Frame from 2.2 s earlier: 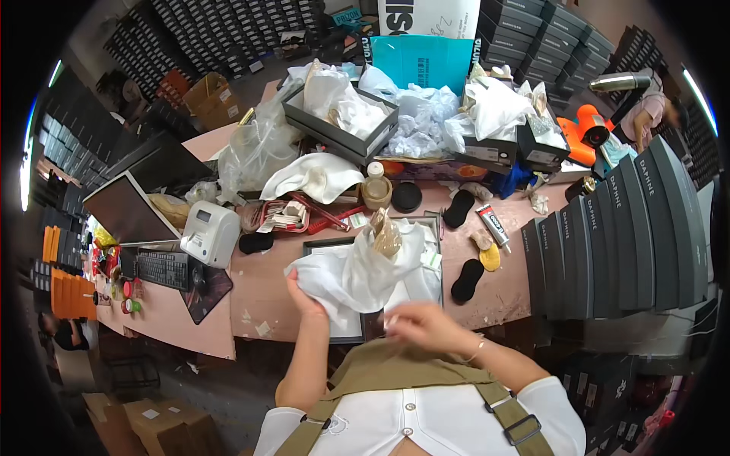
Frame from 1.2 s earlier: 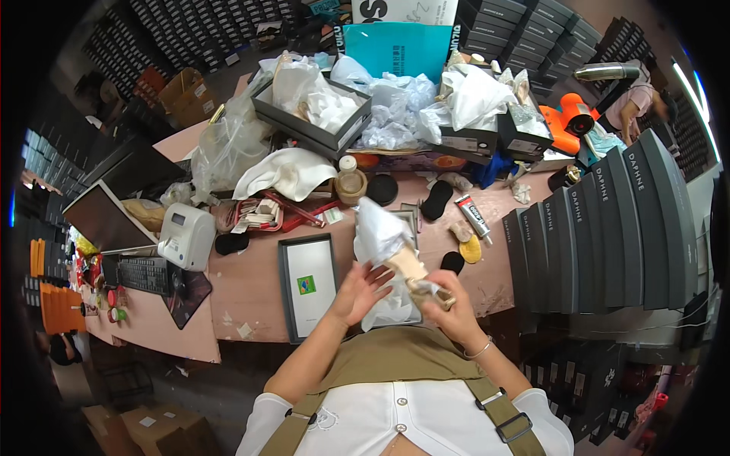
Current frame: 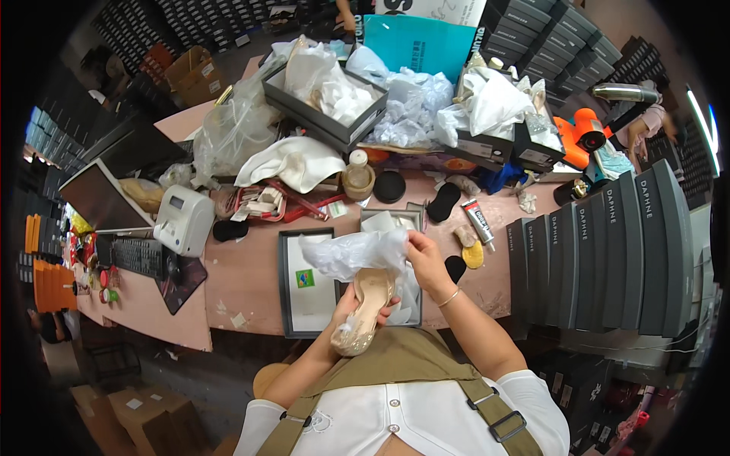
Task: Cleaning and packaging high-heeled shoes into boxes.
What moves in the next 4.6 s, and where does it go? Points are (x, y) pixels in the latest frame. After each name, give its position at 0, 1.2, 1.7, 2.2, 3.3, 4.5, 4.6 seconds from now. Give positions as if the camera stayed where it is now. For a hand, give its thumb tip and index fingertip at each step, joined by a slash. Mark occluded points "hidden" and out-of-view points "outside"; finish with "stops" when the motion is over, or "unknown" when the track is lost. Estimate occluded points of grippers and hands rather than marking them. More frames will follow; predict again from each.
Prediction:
beige glitter high-heeled shoe: (365, 303) (361, 260) (369, 299) (372, 306) (305, 280) stops
white fabric dust bag: (404, 299) (404, 299) (404, 299) (404, 299) (404, 299) (399, 267) (404, 284)
thin white tissue paper: (356, 253) (380, 235) stops
left hand: (353, 276)/(390, 284) (326, 258)/(363, 251) (322, 247)/(351, 242) (326, 254)/(344, 252) (302, 275)/(303, 274) (402, 266)/(399, 244) (410, 263)/(409, 247)
right hand: (398, 242)/(392, 238) (362, 291)/(351, 263) (338, 296)/(351, 273) (359, 324)/(344, 308) (405, 257)/(408, 224) (390, 283)/(390, 267) (392, 287)/(390, 276)

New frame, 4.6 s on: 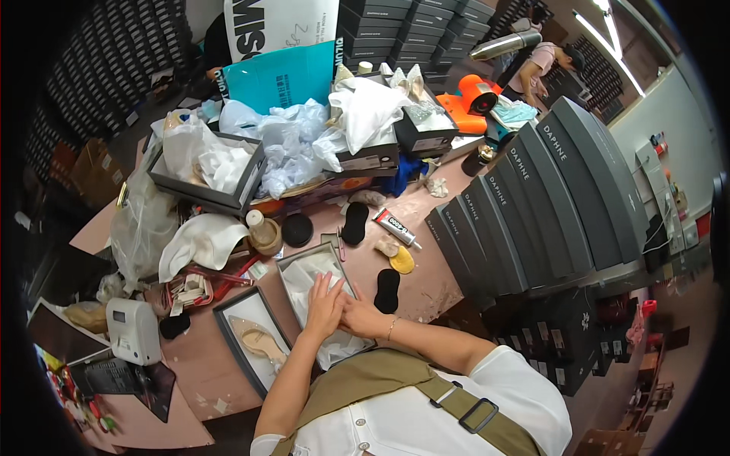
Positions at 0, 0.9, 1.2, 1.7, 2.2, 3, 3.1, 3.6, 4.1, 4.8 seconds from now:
beige glitter high-heeled shoe: hidden hidden (343, 289) (293, 317) (326, 327) (361, 257) (346, 274) (337, 354) (331, 344) (318, 355)
white fabric dust bag: hidden (317, 283) (321, 320) (229, 404) (258, 410) (318, 312) (319, 363) stops
thin white tissue paper: hidden hidden hidden hidden hidden (323, 230) (311, 254) (300, 318) (305, 299) (305, 279)
left hand: (344, 298)/(337, 283) (329, 329)/(319, 318) (340, 321)/(329, 304) (273, 356)/(309, 335) (320, 379)/(307, 338) (350, 341)/(345, 326) (343, 328)/(334, 315) (320, 338)/(324, 327) (314, 334)/(330, 325) (309, 353)/(328, 347)
right hand: (339, 325)/(332, 314) (323, 282)/(321, 272) (336, 275)/(330, 265) (316, 305)/(314, 303) (357, 332)/(328, 291) (383, 282)/(391, 250) (374, 302)/(379, 270) (326, 330)/(317, 324) (328, 282)/(319, 265) (316, 262)/(315, 261)

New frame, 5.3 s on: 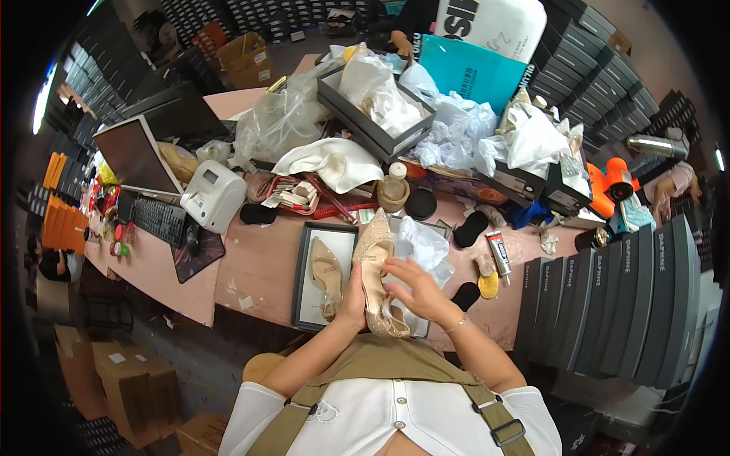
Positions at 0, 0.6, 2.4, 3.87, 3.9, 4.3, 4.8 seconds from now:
beige glitter high-heeled shoe: (326, 275) (326, 275) (314, 280) (381, 306) (381, 305) (355, 305) (358, 305)
beige glitter high-heeled shoe: (378, 274) (376, 301) (427, 270) (396, 260) stops
yellow and beige cleaning cloth: (487, 279) (487, 279) (487, 279) (475, 238) (466, 232) (398, 167) (432, 176)
left hand: (351, 263)/(381, 265) (357, 284)/(374, 274) (327, 294)/(319, 292) (380, 278)/(401, 281) (379, 280)/(401, 282) (349, 282)/(374, 280) (351, 277)/(375, 274)
right hand: (398, 278)/(391, 266) (348, 281)/(342, 262) (424, 307)/(411, 294) (475, 229)/(468, 225) (469, 221)/(459, 218) (409, 181)/(404, 160) (429, 180)/(440, 162)

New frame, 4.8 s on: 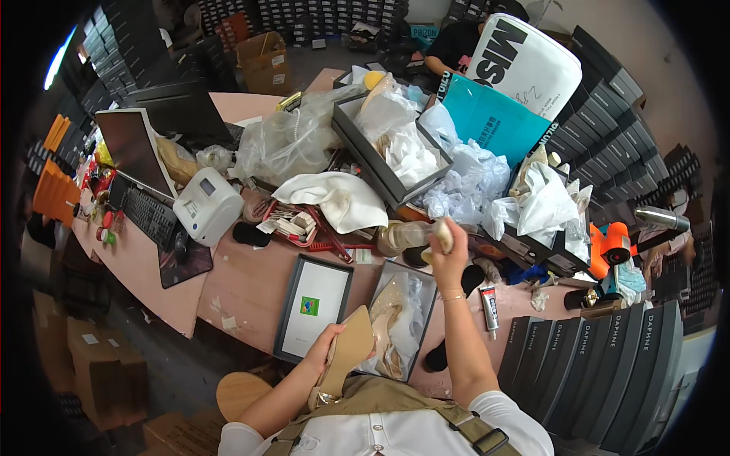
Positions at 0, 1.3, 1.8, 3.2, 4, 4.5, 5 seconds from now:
beige glitter high-heeled shoe: (347, 353) (350, 378) (343, 383) (347, 370) (342, 368) (324, 319) (324, 315)
yellow and beige cleaning cloth: (440, 237) (363, 356) (352, 342) (354, 337) (374, 360) (383, 370) (427, 372)
left hand: (343, 324)/(366, 322) (353, 334)/(372, 319) (334, 324)/(369, 321) (342, 321)/(373, 320) (331, 323)/(361, 323) (326, 282)/(311, 263) (344, 312)/(353, 310)
right hand: (435, 235)/(449, 220) (360, 351)/(367, 345) (351, 357)/(354, 349) (355, 350)/(360, 341) (354, 373)/(363, 371) (368, 343)/(372, 340) (399, 351)/(395, 342)

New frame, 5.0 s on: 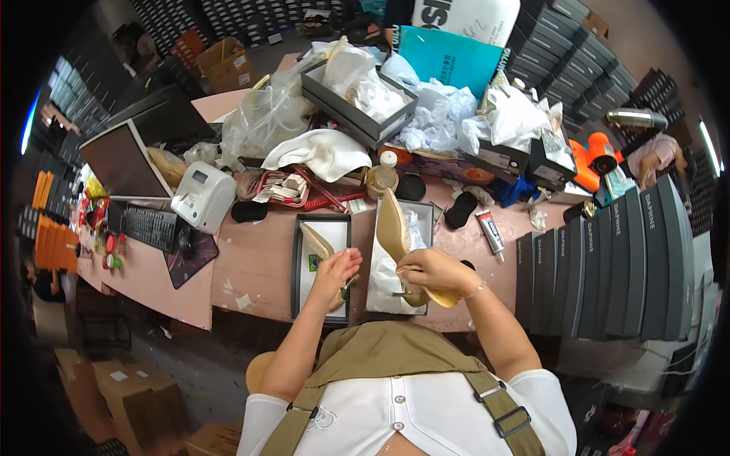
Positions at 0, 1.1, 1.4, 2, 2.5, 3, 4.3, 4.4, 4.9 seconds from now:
beige glitter high-heeled shoe: (324, 258) (324, 258) (324, 258) (324, 258) (324, 258) (324, 258) (391, 251) (400, 253) (392, 262)
beige glitter high-heeled shoe: (399, 245) (366, 312) (365, 302) (370, 311) (353, 299) (403, 254) (467, 255) (466, 256) (449, 262)
yellow and beige cleaning cloth: (441, 295) hidden hidden (362, 256) (474, 239) (459, 252) stops
left hand: (347, 252)/(356, 251) (355, 267)/(384, 271) (347, 266)/(378, 268) (355, 270)/(387, 279) (325, 261)/(364, 262) (311, 254)/(308, 244) (397, 306)/(392, 290) (424, 304)/(422, 289) (389, 278)/(384, 279)
right hand: (407, 275)/(402, 269) (369, 294)/(372, 289) (363, 293)/(364, 286) (377, 284)/(379, 279) (436, 233)/(449, 208) (397, 253)/(387, 255) (461, 269)/(453, 272) (460, 270)/(453, 272) (443, 277)/(437, 279)

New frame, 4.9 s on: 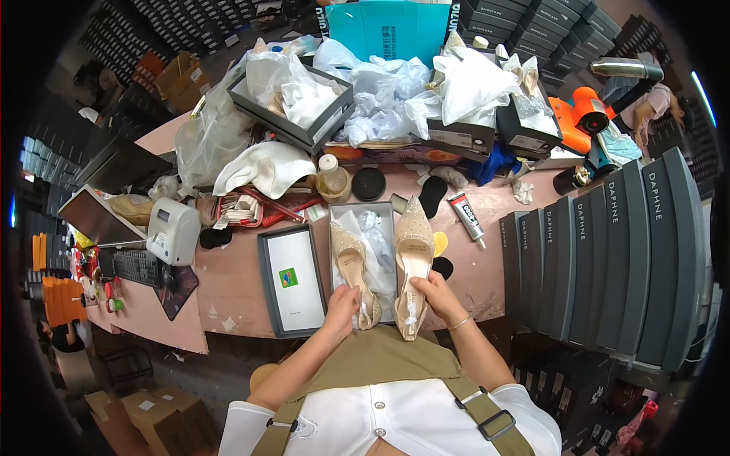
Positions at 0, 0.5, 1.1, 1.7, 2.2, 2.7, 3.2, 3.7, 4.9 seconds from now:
beige glitter high-heeled shoe: (354, 271) (353, 270) (310, 289) (315, 280) (315, 290) (294, 283) (287, 285) stops
beige glitter high-heeled shoe: (413, 264) (422, 267) (370, 277) (375, 271) (379, 285) (464, 270) (476, 272) stops
white fabric dust bag: (380, 279) (380, 279) (380, 279) (380, 279) (380, 279) (380, 279) (363, 271) (358, 306) hidden
thin white tissue paper: (375, 237) (375, 237) (375, 237) (375, 237) (375, 237) (375, 237) (366, 223) (339, 262) (325, 292)
left hand: (356, 286)/(352, 286) (353, 281)/(358, 275) (311, 301)/(312, 285) (312, 292)/(311, 277) (314, 304)/(315, 290) (286, 292)/(283, 285) (370, 299)/(376, 281) (302, 233)/(312, 224) (319, 267)/(323, 257)
right hand: (411, 279)/(406, 281) (424, 281)/(420, 266) (384, 292)/(378, 272) (387, 286)/(381, 267) (393, 297)/(393, 274) (474, 281)/(473, 275) (379, 237)/(384, 232) (373, 278)/(371, 268) (348, 268)/(353, 270)

